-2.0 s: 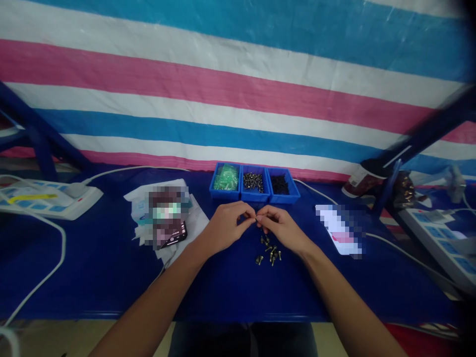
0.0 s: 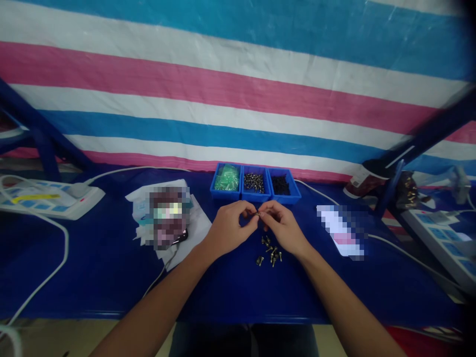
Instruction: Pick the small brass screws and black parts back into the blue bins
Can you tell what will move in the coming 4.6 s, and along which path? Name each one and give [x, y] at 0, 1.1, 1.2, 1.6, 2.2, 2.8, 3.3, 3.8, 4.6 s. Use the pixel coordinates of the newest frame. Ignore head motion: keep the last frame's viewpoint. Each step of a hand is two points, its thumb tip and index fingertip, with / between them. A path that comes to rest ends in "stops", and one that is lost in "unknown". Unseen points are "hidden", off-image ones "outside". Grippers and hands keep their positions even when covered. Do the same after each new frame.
brass screw with black part: hidden hidden hidden hidden [264, 235] [264, 235] [260, 216] stops
left hand: [257, 217]/[258, 216] [244, 203]/[249, 205] [242, 200]/[244, 204] [249, 209]/[249, 212] [250, 210]/[250, 212] [250, 211]/[250, 213] [260, 225]/[261, 218] [257, 221]/[260, 218] [256, 216]/[253, 218]
right hand: [261, 214]/[260, 213] [267, 207]/[267, 200] [270, 203]/[278, 191] [263, 239]/[266, 238] [269, 237]/[262, 238] [271, 238]/[262, 238] [263, 216]/[262, 214] [260, 218]/[259, 212] [258, 219]/[257, 216]

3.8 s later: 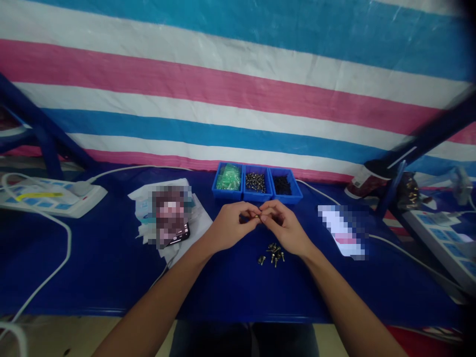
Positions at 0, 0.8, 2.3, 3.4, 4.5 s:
blue bin of black parts: [285, 185] [285, 185] [285, 185] [285, 185] [293, 191]
left hand: [259, 221]/[262, 217] [258, 216]/[255, 218] [252, 204]/[250, 211] [251, 205]/[250, 213] [260, 210]/[264, 196]
right hand: [262, 217]/[261, 212] [260, 218]/[258, 216] [274, 208]/[274, 212] unknown

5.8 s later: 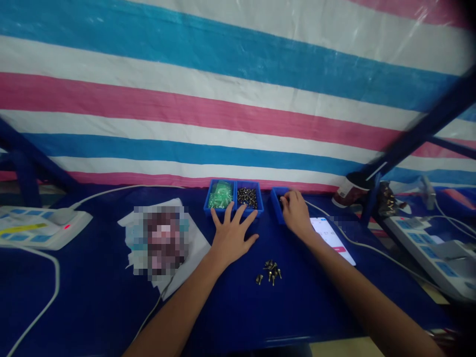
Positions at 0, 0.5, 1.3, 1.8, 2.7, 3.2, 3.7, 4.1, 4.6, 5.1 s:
blue bin of black parts: [282, 203] [273, 198] stops
brass screw with black part: hidden hidden hidden hidden hidden [268, 265] [265, 259] [266, 252] [264, 239] [259, 228]
left hand: [256, 234]/[258, 213] [256, 235]/[259, 214] [256, 223]/[258, 221] [256, 226]/[258, 224] [254, 226]/[254, 224] [256, 231]/[257, 231] [261, 239]/[263, 238] [260, 238]/[258, 241] [262, 236]/[259, 247] [257, 226]/[257, 236]
right hand: [285, 198]/[283, 199] [272, 189]/[271, 191] [263, 218]/[260, 220] [261, 221]/[258, 224] [278, 259]/[273, 255] [274, 267]/[266, 265] [271, 266]/[267, 264] [273, 258]/[269, 257] [269, 248]/[267, 246] [264, 232]/[260, 230]

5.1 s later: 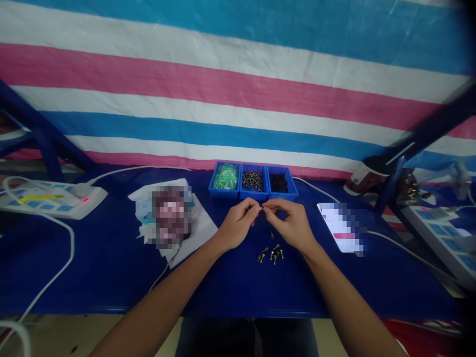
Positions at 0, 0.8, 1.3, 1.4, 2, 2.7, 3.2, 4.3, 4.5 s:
left hand: [260, 206]/[259, 215] [233, 188]/[237, 204] [242, 194]/[241, 208] [244, 195]/[243, 210] [258, 207]/[255, 218] [258, 209]/[260, 216] [259, 209]/[261, 218] [249, 201]/[250, 207] [249, 201]/[250, 207]
right hand: [267, 211]/[263, 210] [264, 208]/[265, 209] [268, 238]/[271, 231] [270, 237]/[270, 235] [267, 216]/[262, 221] [262, 215]/[258, 211] [263, 212]/[260, 210] [266, 251]/[263, 252] [264, 245]/[263, 246]

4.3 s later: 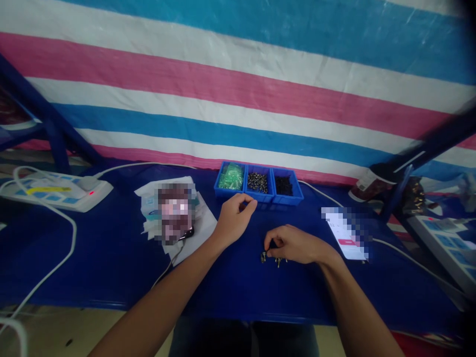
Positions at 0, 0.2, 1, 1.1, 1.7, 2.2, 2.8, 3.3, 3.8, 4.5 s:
brass screw with black part: [266, 250] [265, 247] [271, 217] [270, 215] [265, 207] [265, 220] hidden hidden hidden hidden
brass screw with black part: [263, 257] [263, 257] [263, 257] [263, 257] [263, 257] [263, 257] [261, 250] [259, 245] [259, 237] [263, 227]
left hand: [255, 202]/[255, 208] [256, 202]/[256, 209] [273, 221]/[273, 216] [272, 221]/[271, 217] [265, 208]/[260, 211] [257, 197]/[256, 207] stops
right hand: [270, 254]/[267, 254] [269, 247]/[267, 248] [269, 217]/[277, 220] [269, 214]/[276, 220] [268, 214]/[265, 209] [268, 217]/[269, 227] [262, 257]/[261, 245] [259, 247]/[262, 247] [265, 244]/[259, 241] [264, 226]/[263, 229]

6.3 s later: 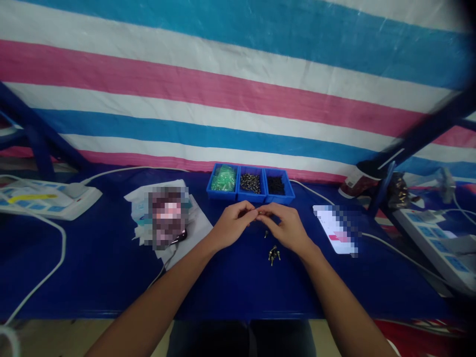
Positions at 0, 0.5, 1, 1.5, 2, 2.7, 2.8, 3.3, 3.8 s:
left hand: [259, 211]/[257, 220] [238, 193]/[240, 203] [245, 200]/[245, 207] [258, 212]/[259, 218] [257, 209]/[256, 218] [241, 200]/[242, 201] [240, 207]/[239, 203] [234, 220]/[233, 221] [256, 215]/[253, 213]
right hand: [260, 218]/[256, 215] [263, 209]/[269, 194] [261, 233]/[261, 232] [258, 219]/[258, 216] [260, 214]/[257, 216] [262, 225]/[266, 227] [262, 229]/[266, 230] [260, 228]/[260, 226] [257, 217]/[254, 219]

